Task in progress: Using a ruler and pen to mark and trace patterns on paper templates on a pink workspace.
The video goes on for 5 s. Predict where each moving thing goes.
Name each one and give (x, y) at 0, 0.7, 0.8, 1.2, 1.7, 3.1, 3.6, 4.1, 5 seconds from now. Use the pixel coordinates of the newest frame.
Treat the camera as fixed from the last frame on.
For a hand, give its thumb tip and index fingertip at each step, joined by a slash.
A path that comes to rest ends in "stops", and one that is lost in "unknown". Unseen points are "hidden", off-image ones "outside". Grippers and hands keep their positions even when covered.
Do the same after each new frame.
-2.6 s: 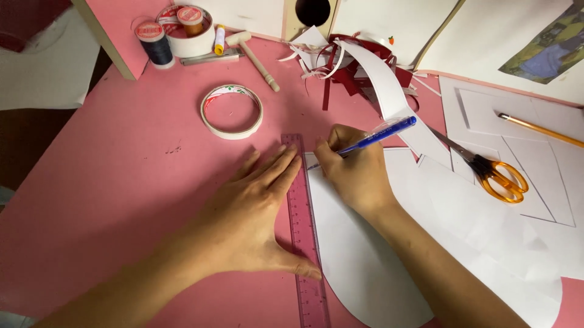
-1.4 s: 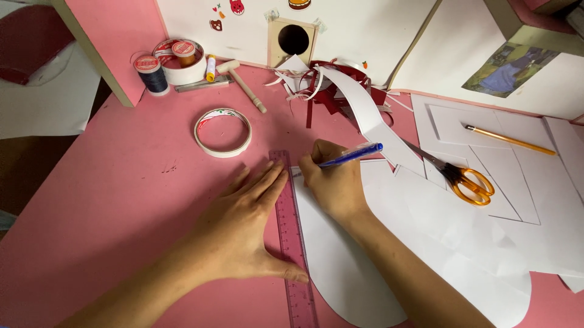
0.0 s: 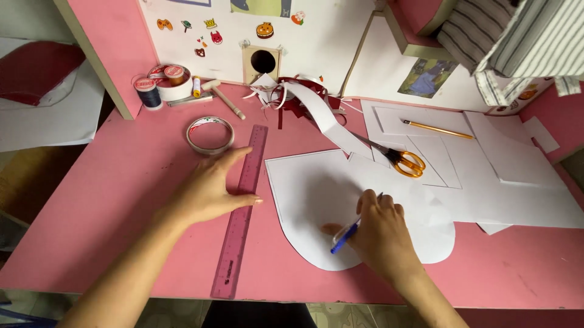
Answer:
pink transparent ruler: (242, 205) (208, 191) (218, 181) (276, 191) (288, 214) (300, 203) stops
blue ballpoint pen: (354, 227) (397, 199) (402, 199) (337, 195) (327, 190) (379, 180) stops
white rounded paper template: (319, 205) (337, 202) (337, 201) (332, 218) (351, 203) stops
left hand: (257, 201)/(248, 148) (212, 188)/(214, 187) (221, 180)/(225, 180) (285, 186)/(283, 193) (295, 207)/(288, 199) (298, 254)/(309, 180) (299, 254)/(308, 178) (298, 256)/(306, 171) (300, 254)/(306, 172)
right hand: (323, 232)/(361, 215) (382, 204)/(390, 192) (393, 194)/(391, 188) (342, 161)/(323, 159) (330, 172)/(325, 173) (355, 155)/(348, 173) (349, 155)/(343, 174) stops

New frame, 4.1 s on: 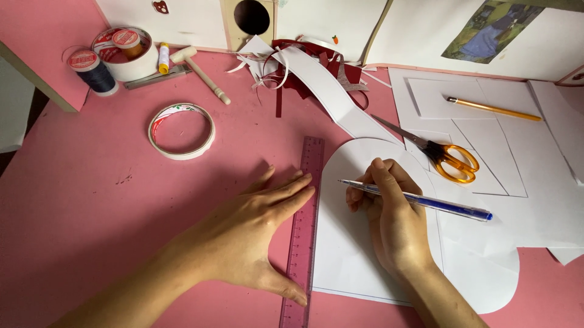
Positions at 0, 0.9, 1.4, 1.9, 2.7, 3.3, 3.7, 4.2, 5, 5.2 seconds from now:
blue ballpoint pen: (415, 199) (415, 198) (414, 197) (414, 197) (414, 197) (409, 197) (408, 200) (370, 249) (382, 204) (381, 200)
right hand: (376, 162)/(367, 188) (374, 162)/(366, 188) (372, 162)/(364, 188) (371, 163)/(364, 186) (369, 163)/(367, 186) (351, 168)/(358, 183) (348, 173)/(360, 197) (314, 259)/(350, 260) (328, 194)/(340, 220) (329, 190)/(340, 213)

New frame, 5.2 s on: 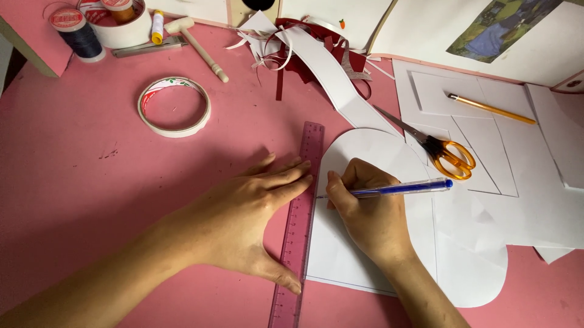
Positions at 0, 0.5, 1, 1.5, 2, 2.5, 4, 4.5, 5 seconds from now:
pink transparent ruler: (297, 226) (298, 226) (299, 225) (297, 227) (298, 228) (298, 228) (254, 231) (254, 231) (259, 271)
blue ballpoint pen: (384, 190) (385, 190) (385, 191) (384, 194) (371, 214) (357, 228) (455, 222) (518, 283) (472, 290)
white rounded paper template: (372, 215) (372, 215) (372, 215) (372, 215) (372, 215) (372, 215) (371, 236) (259, 62) (254, 77)
left hand: (296, 298)/(311, 176) (298, 297)/(311, 174) (297, 296)/(312, 174) (297, 297)/(310, 174) (299, 294)/(314, 173) (298, 293)/(312, 173) (377, 222)/(362, 155) (164, 55)/(172, 53) outside
right hand: (331, 178)/(341, 202) (331, 173)/(339, 198) (332, 172)/(342, 197) (331, 173)/(340, 198) (317, 215)/(349, 228) (306, 239)/(346, 245) (466, 199)/(465, 201) (499, 251)/(487, 241) (457, 266)/(448, 255)

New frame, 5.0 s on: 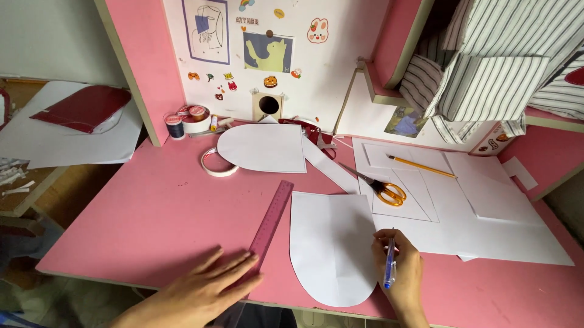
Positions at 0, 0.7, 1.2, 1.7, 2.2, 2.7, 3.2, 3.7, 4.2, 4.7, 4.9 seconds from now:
pink transparent ruler: (259, 248) (304, 248) (290, 239) (249, 238) (300, 244) (284, 248) (264, 238) stops
blue ballpoint pen: (390, 261) (344, 279) (350, 279) (357, 268) (358, 241) (316, 185) stops
white rounded paper template: (333, 246) (293, 240) (289, 241) (290, 241) (308, 244) stops
left hand: (222, 303)/(259, 276) outside/(308, 274) (291, 266)/(304, 209) (233, 279)/(267, 208) (321, 291)/(290, 212) (281, 253)/(269, 190) (265, 255)/(266, 185) (260, 259)/(264, 182) stops
right hand: (378, 245)/(374, 241) (321, 265)/(324, 249) (324, 268)/(331, 243) (331, 257)/(332, 237) (342, 224)/(346, 210) (310, 160)/(294, 181) (306, 159)/(291, 180) (297, 167)/(292, 182) (296, 167)/(289, 181) stops

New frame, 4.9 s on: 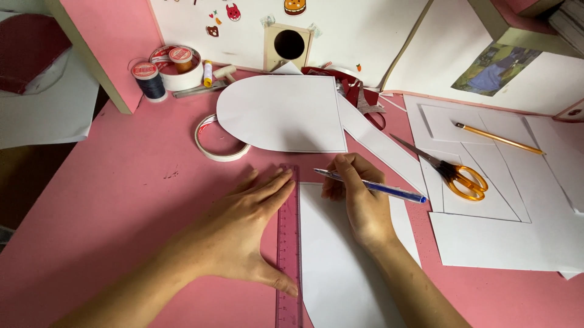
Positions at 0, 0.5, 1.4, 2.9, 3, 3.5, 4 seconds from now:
blue ballpoint pen: (370, 185) (360, 191) (361, 190) (358, 247) (358, 248) (349, 197) (347, 168)
right hand: (338, 157)/(329, 177) (315, 172)/(327, 179) (314, 170)/(329, 181) (305, 254)/(336, 262) (304, 253)/(336, 264) (304, 200)/(329, 216) (308, 166)/(325, 182)

